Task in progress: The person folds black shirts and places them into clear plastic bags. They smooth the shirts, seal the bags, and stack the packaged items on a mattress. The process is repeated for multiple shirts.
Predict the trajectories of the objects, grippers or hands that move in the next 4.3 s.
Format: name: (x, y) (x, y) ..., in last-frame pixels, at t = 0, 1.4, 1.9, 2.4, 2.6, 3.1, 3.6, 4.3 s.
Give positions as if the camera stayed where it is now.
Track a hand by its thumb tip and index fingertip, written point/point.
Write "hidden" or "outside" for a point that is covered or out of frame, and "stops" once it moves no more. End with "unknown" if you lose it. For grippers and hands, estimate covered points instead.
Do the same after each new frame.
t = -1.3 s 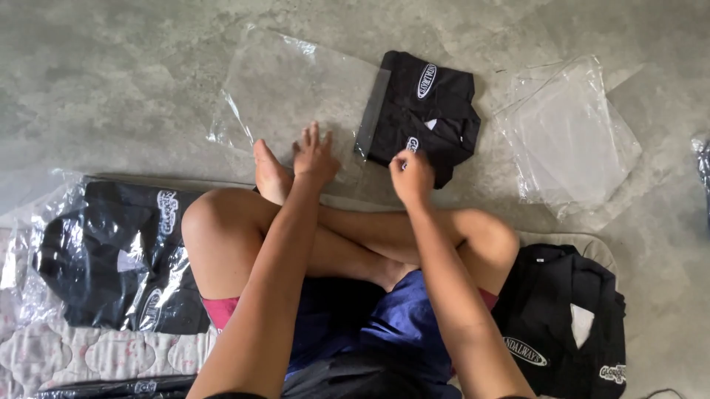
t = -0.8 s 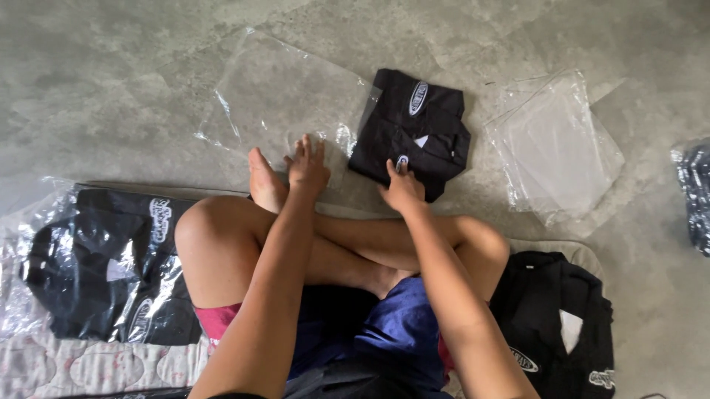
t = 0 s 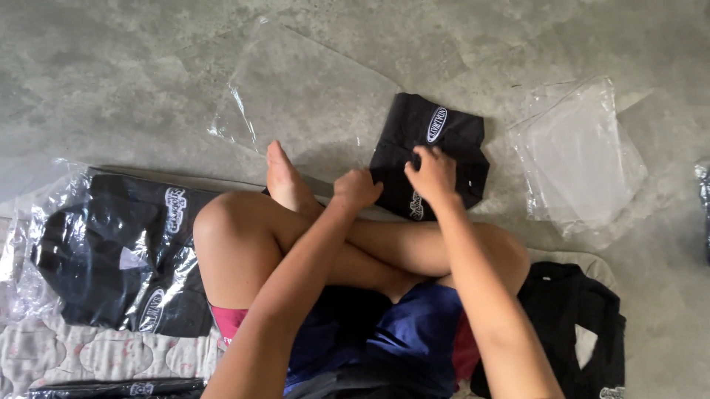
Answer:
folded black shirt with white logos: (430, 153) (430, 174) (435, 178) (436, 177) (436, 177) (433, 173) (429, 170) (428, 165)
clear plastic bag: (305, 98) (305, 98) (303, 106) (304, 107) (307, 108) (312, 106) (338, 105) (387, 100)
left hand: (383, 186)/(365, 181) (390, 152)/(385, 166) (365, 166)/(355, 138) (353, 171)/(348, 164) (353, 170)/(351, 160) (360, 152)/(356, 146) (377, 153)/(376, 143) (412, 183)/(417, 172)
right hand: (408, 163)/(416, 150) (407, 175)/(418, 167) (411, 186)/(423, 163) (411, 185)/(422, 163) (410, 184)/(422, 162) (417, 181)/(426, 162) (414, 179)/(424, 160) (420, 181)/(432, 142)

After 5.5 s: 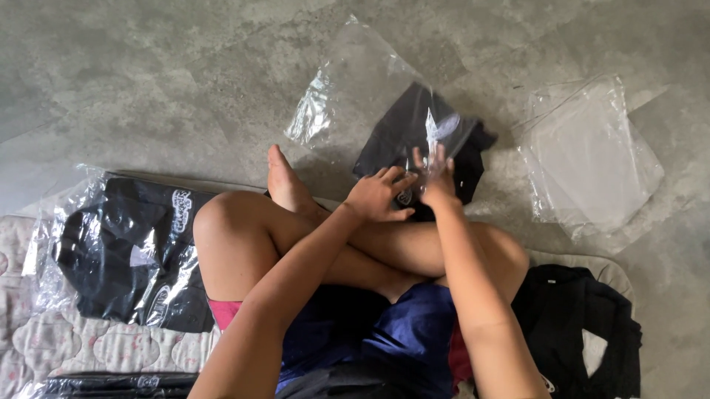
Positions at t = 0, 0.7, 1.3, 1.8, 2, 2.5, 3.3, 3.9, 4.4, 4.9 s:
folded black shirt with white logos: (425, 146) (421, 148) (400, 138) (384, 139) (384, 142) (379, 141) (354, 148) (353, 146) (361, 150) (378, 147)
clear plastic bag: (377, 111) (372, 108) (365, 85) (349, 85) (353, 88) (349, 87) (353, 88) (355, 83) (362, 97) (366, 97)
left hand: (413, 213)/(413, 178) (372, 163)/(365, 178) (362, 150)/(347, 151) (342, 144)/(339, 155) (342, 147)/(319, 143) (376, 167)/(370, 139) (378, 150)/(378, 124) (380, 147)/(384, 142) (397, 169)/(398, 165) (333, 142)/(329, 151)
right hand: (419, 190)/(414, 146) (443, 169)/(475, 170) (425, 164)/(423, 169) (440, 149)/(412, 147) (417, 163)/(409, 160) (411, 155)/(409, 157) (381, 178)/(388, 157) (380, 184)/(383, 156) (391, 170)/(394, 169) (410, 157)/(405, 159)

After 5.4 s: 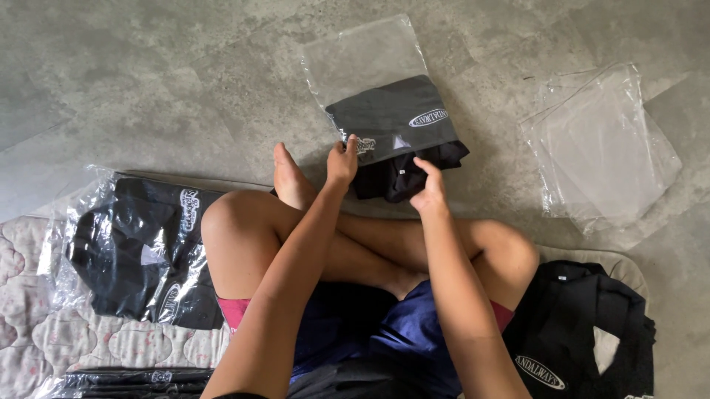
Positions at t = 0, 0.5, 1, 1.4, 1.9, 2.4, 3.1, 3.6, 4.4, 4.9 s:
folded black shirt with white logos: (396, 137) (406, 135) (398, 137) (381, 134) (384, 133) (397, 134) (416, 130) (422, 125) (423, 126) (385, 124)
clear plastic bag: (376, 89) (385, 96) (383, 96) (376, 97) (383, 107) (394, 108) (410, 107) (416, 103) (413, 107) (384, 106)
left hand: (354, 134)/(348, 145) (376, 153)/(368, 164) (381, 149)/(360, 113) (413, 166)/(409, 131) (419, 179)/(418, 174) (368, 143)/(352, 156) (370, 144)/(371, 153) (392, 171)/(386, 131) (419, 183)/(399, 177) (406, 170)/(410, 149)
right hand: (412, 155)/(410, 156) (408, 159)/(411, 159) (400, 166)/(412, 159) (386, 168)/(398, 162) (386, 159)/(392, 163) (415, 146)/(407, 152) (445, 144)/(430, 146) (437, 157)/(438, 161) (428, 163)/(427, 161) (435, 149)/(420, 151)

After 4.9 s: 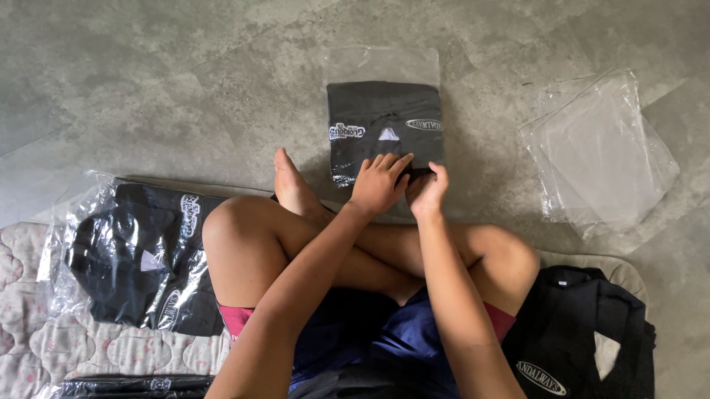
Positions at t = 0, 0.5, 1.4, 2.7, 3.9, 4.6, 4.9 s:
folded black shirt with white logos: (385, 131) (381, 130) (391, 132) (416, 135) (399, 134) (401, 137) (405, 139)
clear plastic bag: (384, 113) (384, 112) (390, 115) (414, 126) (401, 131) (402, 142) (407, 145)
left hand: (406, 177)/(410, 156) (413, 172)/(415, 146) (359, 149)/(339, 155) (396, 170)/(362, 145) (439, 210)/(427, 208) (370, 152)/(361, 160) (377, 157)/(364, 165)
right hand: (435, 156)/(420, 157) (400, 162)/(411, 146) (418, 163)/(415, 164) (444, 145)/(427, 145) (423, 153)/(424, 159) (413, 158)/(407, 172) (403, 159)/(401, 165)

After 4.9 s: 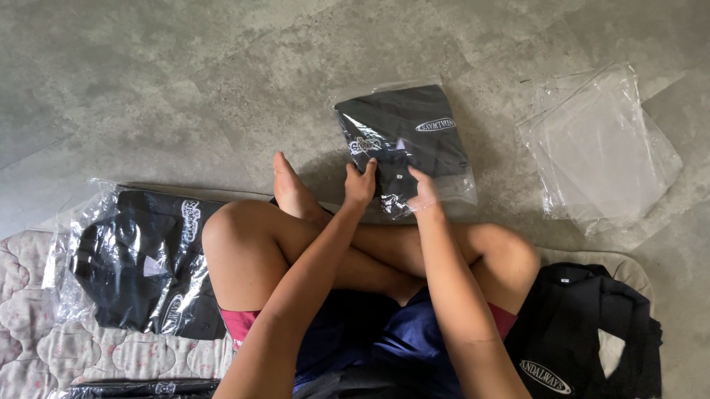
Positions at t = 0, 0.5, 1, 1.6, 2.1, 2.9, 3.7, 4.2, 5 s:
folded black shirt with white logos: (402, 141) (404, 136) (398, 133) (397, 136) (433, 143) (417, 140) (407, 120) (403, 134) (408, 139)
clear plastic bag: (404, 146) (407, 140) (404, 140) (402, 144) (434, 154) (417, 144) (407, 125) (403, 138) (408, 144)
left hand: (374, 159)/(362, 168) (384, 167)/(356, 167) (434, 206)/(435, 191) (436, 220)/(432, 196) (368, 163)/(361, 154) (367, 166)/(349, 162) (358, 148)/(352, 151) (357, 173)/(335, 149) (350, 158)/(343, 160)
right hand: (400, 160)/(398, 167) (404, 156)/(404, 160) (424, 160)/(412, 166) (426, 158)/(411, 162) (457, 169)/(451, 174) (394, 215)/(388, 178) (463, 158)/(462, 167) (435, 197)/(451, 197) (448, 179)/(457, 189)

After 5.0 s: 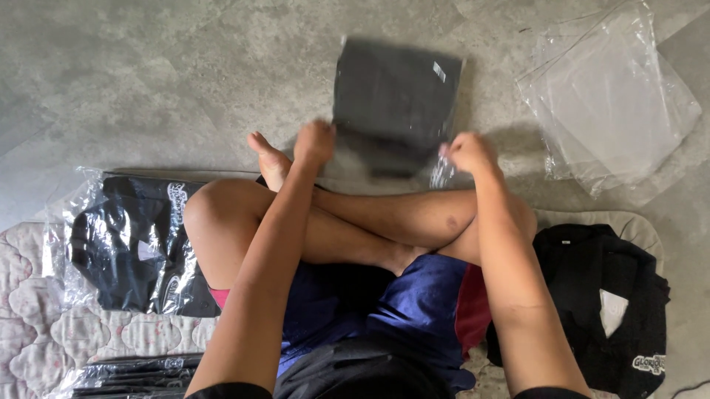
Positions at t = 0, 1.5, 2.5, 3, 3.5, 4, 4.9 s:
folded black shirt with white logos: (395, 105) (386, 94) stops
clear plastic bag: (395, 111) (386, 98) stops
left hand: (334, 130)/(329, 133) (369, 167)/(370, 163) (380, 195)/(375, 166) (375, 181)/(376, 164) (377, 183)/(376, 166) (374, 182)/(376, 164) (371, 171)/(375, 167)
right hand: (439, 146)/(450, 156) (420, 174)/(418, 174) (407, 181)/(410, 181) (408, 182)/(409, 181) (403, 183)/(404, 177) (402, 179)/(404, 177) (403, 168)/(413, 168)

